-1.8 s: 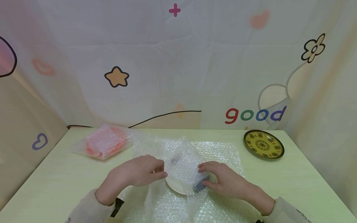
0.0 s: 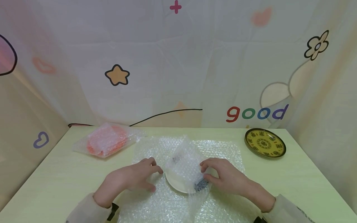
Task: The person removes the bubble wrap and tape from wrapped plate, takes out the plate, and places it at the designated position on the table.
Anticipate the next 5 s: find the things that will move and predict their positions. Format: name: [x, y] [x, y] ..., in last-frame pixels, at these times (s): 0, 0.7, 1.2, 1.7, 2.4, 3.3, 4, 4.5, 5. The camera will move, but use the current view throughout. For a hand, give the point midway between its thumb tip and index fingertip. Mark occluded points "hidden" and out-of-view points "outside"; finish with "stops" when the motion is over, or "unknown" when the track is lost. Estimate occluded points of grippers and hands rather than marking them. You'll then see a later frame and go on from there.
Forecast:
left hand: [162, 178] [162, 178] [162, 176] [162, 176] [162, 176] [163, 176] [163, 176] [164, 171] [165, 172]
right hand: [203, 171] [209, 169] [206, 166] [202, 163] [213, 149] [216, 147] [212, 151] [210, 154] [209, 154]

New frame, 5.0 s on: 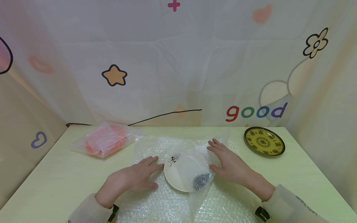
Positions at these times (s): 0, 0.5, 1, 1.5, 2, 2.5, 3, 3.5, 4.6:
right hand: [209, 153] [210, 146] [216, 144] [223, 145] [230, 152] [230, 164] [226, 171] [223, 175] [217, 173]

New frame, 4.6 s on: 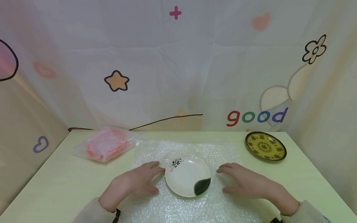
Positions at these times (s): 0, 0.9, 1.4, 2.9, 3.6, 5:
white plate with leaf and flower pattern: [189, 176] [187, 176] [188, 178] [214, 156] [234, 148] [265, 145]
right hand: [218, 178] [203, 164] [205, 164] [230, 154] [247, 151] [270, 152]

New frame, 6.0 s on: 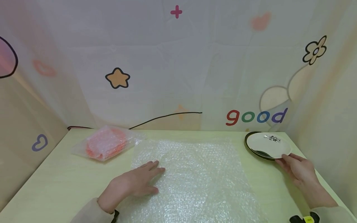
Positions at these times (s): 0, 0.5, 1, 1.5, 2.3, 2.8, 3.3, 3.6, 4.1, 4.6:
right hand: [276, 150] [279, 152] [279, 154] [277, 153] [270, 148] [250, 154] [230, 161] [222, 167] [217, 177] unknown

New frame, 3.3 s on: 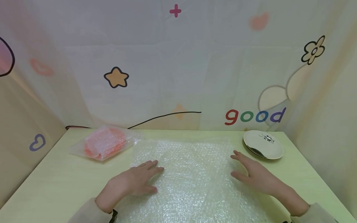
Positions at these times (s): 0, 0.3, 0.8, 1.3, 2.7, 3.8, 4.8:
bubble-wrapped orange plate: [105, 143] [105, 143] [105, 143] [105, 143] [105, 143] [105, 144] [105, 151]
left hand: [163, 176] [163, 176] [163, 175] [162, 174] [138, 145] [125, 146] [126, 148]
right hand: [228, 161] [221, 167] [216, 176] unknown

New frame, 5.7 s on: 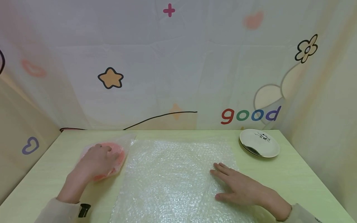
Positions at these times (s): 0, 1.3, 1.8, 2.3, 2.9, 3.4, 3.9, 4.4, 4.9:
bubble-wrapped orange plate: [103, 161] [103, 162] [103, 164] [103, 165] [101, 167] [100, 167] [100, 164] [96, 161] [94, 153]
left hand: [123, 153] [92, 151] [91, 152] [92, 153] [92, 155] [92, 157] [91, 151] [86, 147] [82, 143]

